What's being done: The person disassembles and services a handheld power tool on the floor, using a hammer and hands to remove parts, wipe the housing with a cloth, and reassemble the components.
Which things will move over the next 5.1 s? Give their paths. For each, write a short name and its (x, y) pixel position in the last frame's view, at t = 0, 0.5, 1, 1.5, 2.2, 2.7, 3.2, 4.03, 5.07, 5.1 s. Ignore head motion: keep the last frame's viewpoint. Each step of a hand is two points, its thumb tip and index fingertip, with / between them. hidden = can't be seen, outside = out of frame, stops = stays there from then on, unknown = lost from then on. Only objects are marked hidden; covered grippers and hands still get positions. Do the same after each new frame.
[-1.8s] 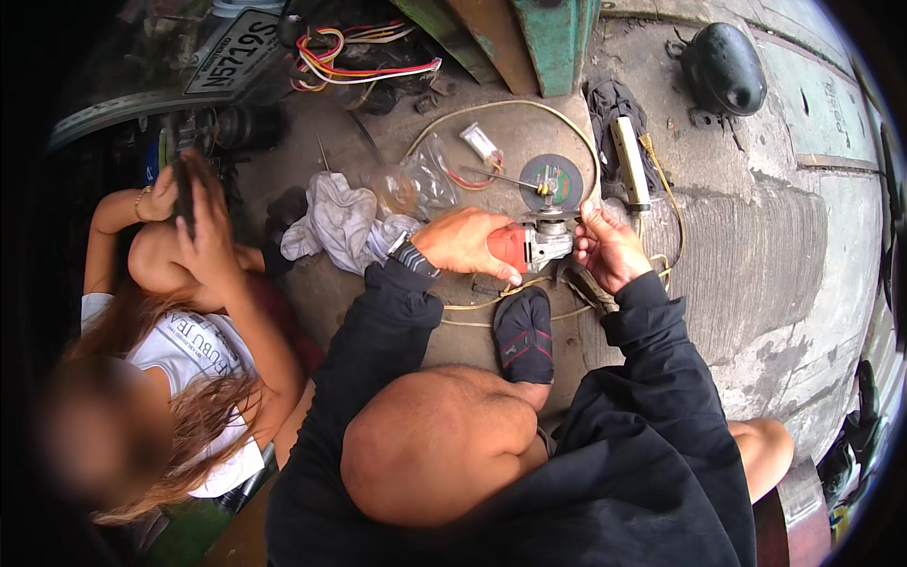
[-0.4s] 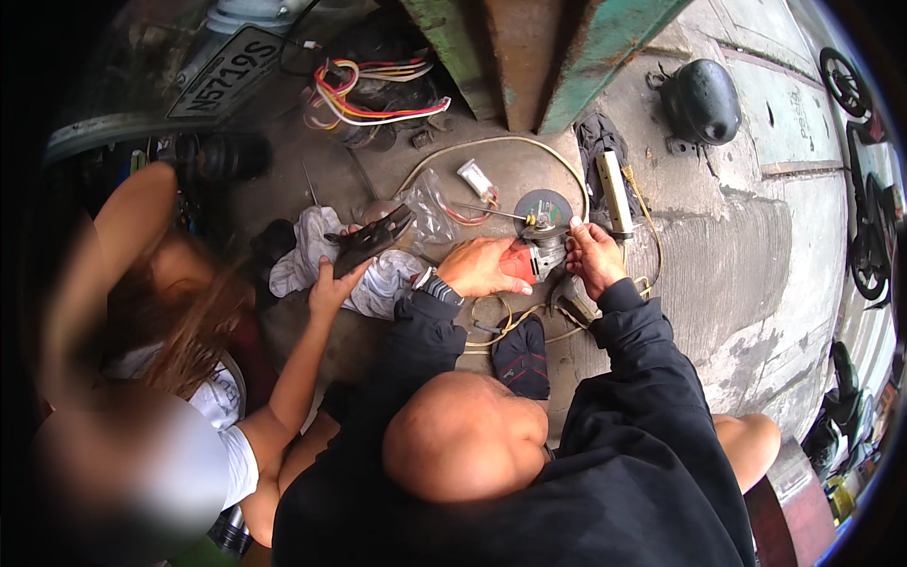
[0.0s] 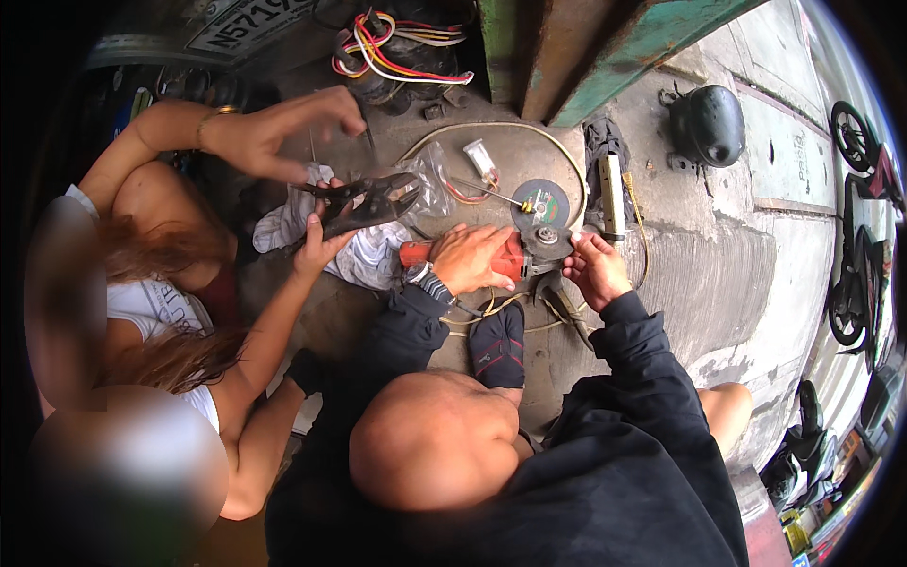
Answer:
red angle grinder: (496, 254) (473, 251) (464, 253) (463, 251) (460, 222) stops
left hand: (520, 287)/(516, 235) (495, 275)/(495, 229) (499, 280)/(490, 269) (504, 266)/(504, 262) (505, 230)/(504, 240) (501, 237)/(504, 239) (501, 238)/(504, 238) (501, 242)/(507, 242) (513, 262)/(516, 255) (514, 265)/(518, 257)
right hand: (576, 236)/(576, 240) (556, 252)/(556, 253) (537, 269)/(544, 268) (525, 272)/(534, 270) (528, 236)/(531, 241) (539, 252)/(538, 251) (565, 294)/(565, 291) stops

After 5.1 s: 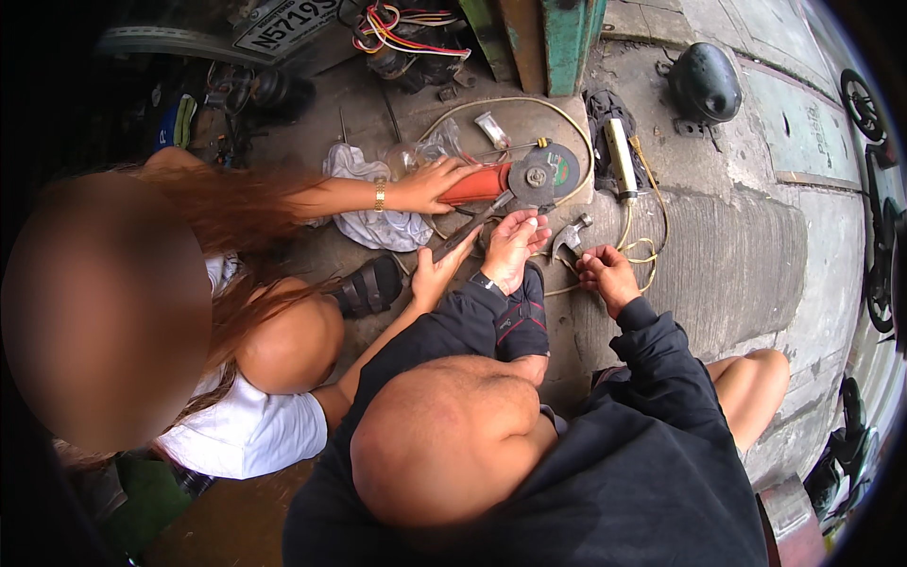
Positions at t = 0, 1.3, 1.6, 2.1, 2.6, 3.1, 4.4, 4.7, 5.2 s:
red angle grinder: (483, 183) (476, 166) (476, 166) (476, 166) (479, 166) (480, 166) (475, 166) (478, 165) (485, 167)
left hand: (530, 220)/(535, 214) (537, 240)/(545, 237) (534, 240)/(538, 235) (528, 223)/(531, 224) (517, 197)/(521, 204) (519, 192)/(520, 193) (517, 195)/(521, 202) (520, 192)/(520, 201) (530, 191)/(531, 203)
right hand: (586, 256)/(585, 255) (585, 252)/(585, 250) (583, 256)/(590, 254) (583, 265)/(586, 255) (583, 265)/(586, 254) (583, 265)/(586, 254) (585, 265)/(586, 255) (582, 260)/(586, 250) (562, 188)/(562, 181)

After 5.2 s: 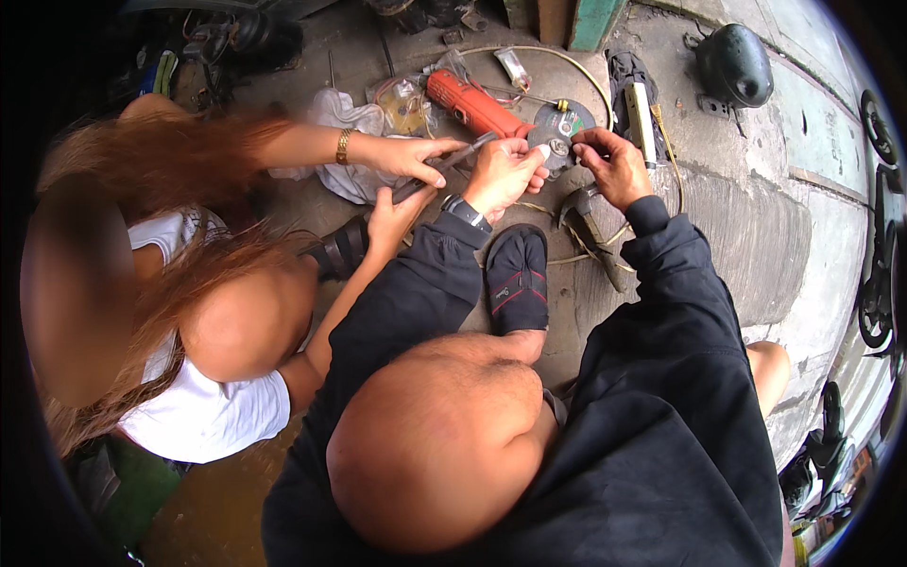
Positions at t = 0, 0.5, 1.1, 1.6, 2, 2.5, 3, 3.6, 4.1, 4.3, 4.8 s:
red angle grinder: (493, 118) (503, 124) (499, 124) (501, 136) (499, 136) (499, 137) (495, 133) (493, 135) (498, 137) (493, 138) (486, 137)
claw hammer: (591, 232) (591, 232) (591, 232) (591, 232) (591, 232) (591, 232) (591, 232) (598, 231) (594, 227) (609, 217) (710, 158)
left hand: (544, 148)/(543, 162) (550, 143)/(552, 158) (550, 146)/(550, 158) (547, 155)/(556, 168) (543, 155)/(554, 176) (568, 171)/(580, 185) (560, 173)/(575, 188) (550, 182)/(563, 181) (542, 182)/(558, 190) (538, 185)/(553, 193) (551, 194)/(568, 206)
right hand: (579, 149)/(579, 141) (579, 139)/(576, 133) (574, 141)/(569, 130) (552, 134)/(558, 127) (553, 135)/(560, 132) (551, 139)/(559, 138) (571, 117)/(579, 126) (618, 233)/(626, 231) (590, 239)/(605, 228) (610, 229)/(626, 220) (717, 179)/(714, 164)

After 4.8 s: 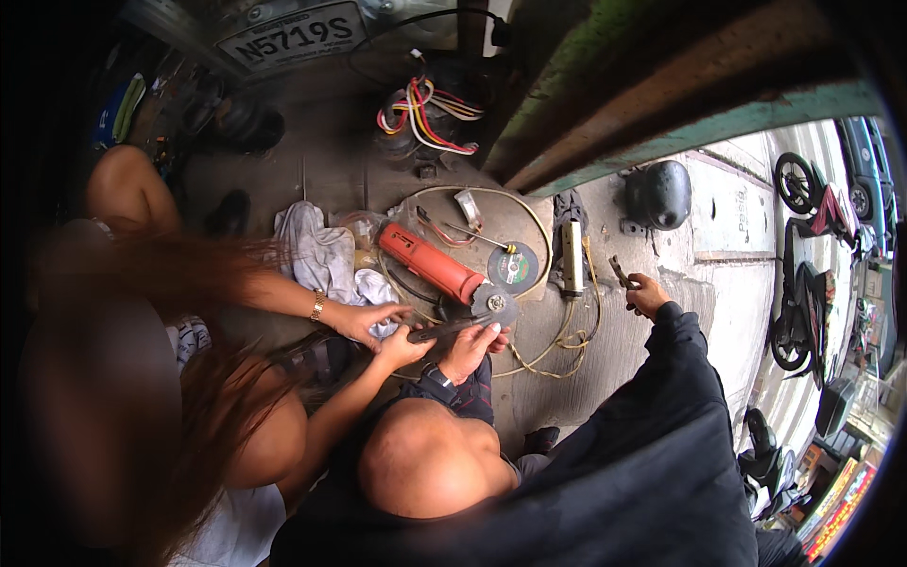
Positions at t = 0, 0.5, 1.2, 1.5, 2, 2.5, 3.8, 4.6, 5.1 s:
claw hammer: (625, 279) (623, 271) (636, 269) (633, 267) (633, 268) (634, 272) (610, 358) (663, 334) (695, 329)
yellow and black screwdriver: (490, 241) (490, 241) (490, 241) (490, 241) (490, 241) (507, 245) (532, 250) (544, 280) (531, 261)
left hand: (496, 324)/(508, 331) (477, 323)/(491, 320) (332, 358)/(353, 352) (328, 367)/(351, 362) (452, 337)/(472, 341) (525, 277)/(531, 270) (542, 274)/(537, 252) (552, 293)/(548, 289) (538, 277)/(537, 277)
right hand: (630, 294)/(628, 279) (630, 282)/(631, 271) (644, 277)/(643, 268) (641, 275)/(640, 267) (639, 276)/(639, 269) (635, 275)/(637, 270) (602, 355)/(608, 356) (663, 314)/(651, 316) (699, 307)/(689, 299)

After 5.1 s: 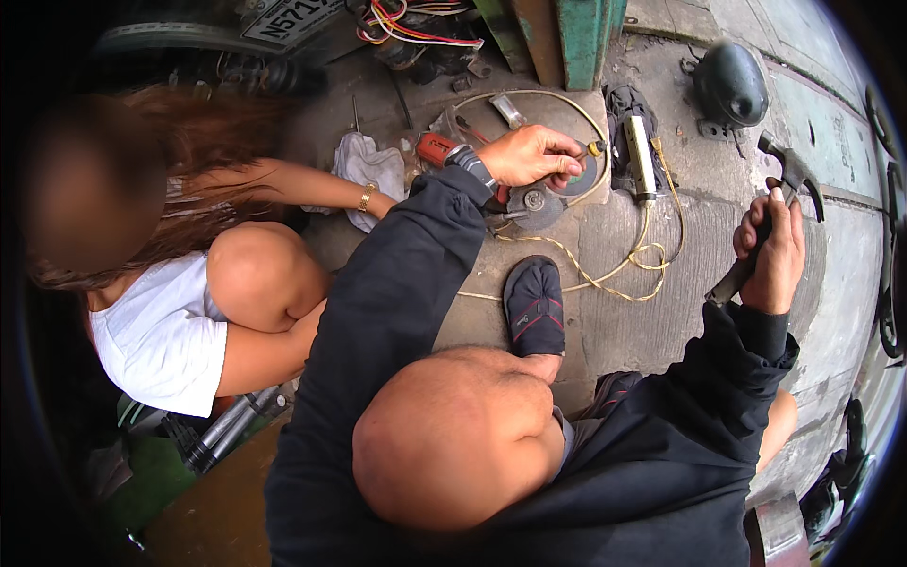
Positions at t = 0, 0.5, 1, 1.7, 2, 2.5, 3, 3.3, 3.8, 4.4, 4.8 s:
claw hammer: (771, 210) (702, 210) (691, 207) (739, 190) (764, 183) (785, 180) (817, 198) (772, 163) (707, 182) (703, 186) (742, 123)
yellow and black screwdriver: (578, 157) (589, 158) (593, 166) (587, 165) (583, 169) (585, 168) (591, 168) (588, 164) (599, 167) (579, 147) (583, 152)
left hand: (579, 167)/(583, 170) (594, 165)/(596, 170) (595, 174)/(599, 172) (590, 173)/(589, 177) (584, 177)/(585, 177) (587, 177)/(587, 174) (592, 177)/(593, 177) (591, 170)/(591, 173) (598, 173)/(603, 176) (584, 159)/(584, 160) (584, 163)/(587, 162)
right hand: (777, 191)/(765, 183) (703, 198)/(698, 209) (692, 191)/(682, 197) (741, 177)/(727, 166) (766, 166)/(750, 156) (786, 158)/(773, 149) (832, 172)/(809, 162) (771, 141)/(756, 139) (705, 174)/(688, 175) (711, 169)/(687, 176) (738, 99)/(715, 109)

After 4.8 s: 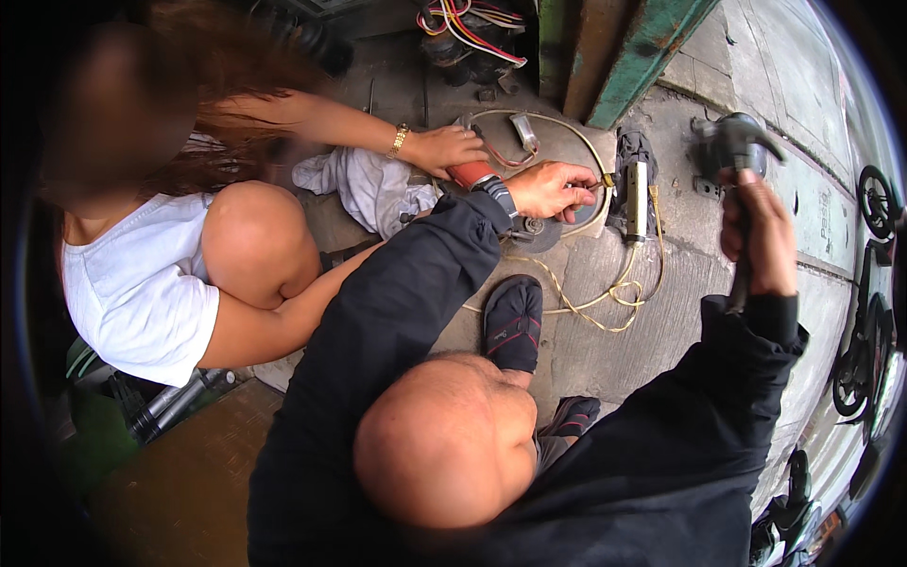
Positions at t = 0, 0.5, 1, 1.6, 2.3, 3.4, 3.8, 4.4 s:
claw hammer: (745, 194) (756, 205) (813, 206) (677, 206) (738, 170) (726, 177) (707, 188) (768, 169)
right hand: (747, 174)/(725, 177) (757, 181)/(746, 179) (827, 182)/(810, 168) (683, 180)/(677, 190) (735, 152)/(723, 154) (723, 156)/(708, 159) (703, 174)/(690, 177) (753, 154)/(745, 152)

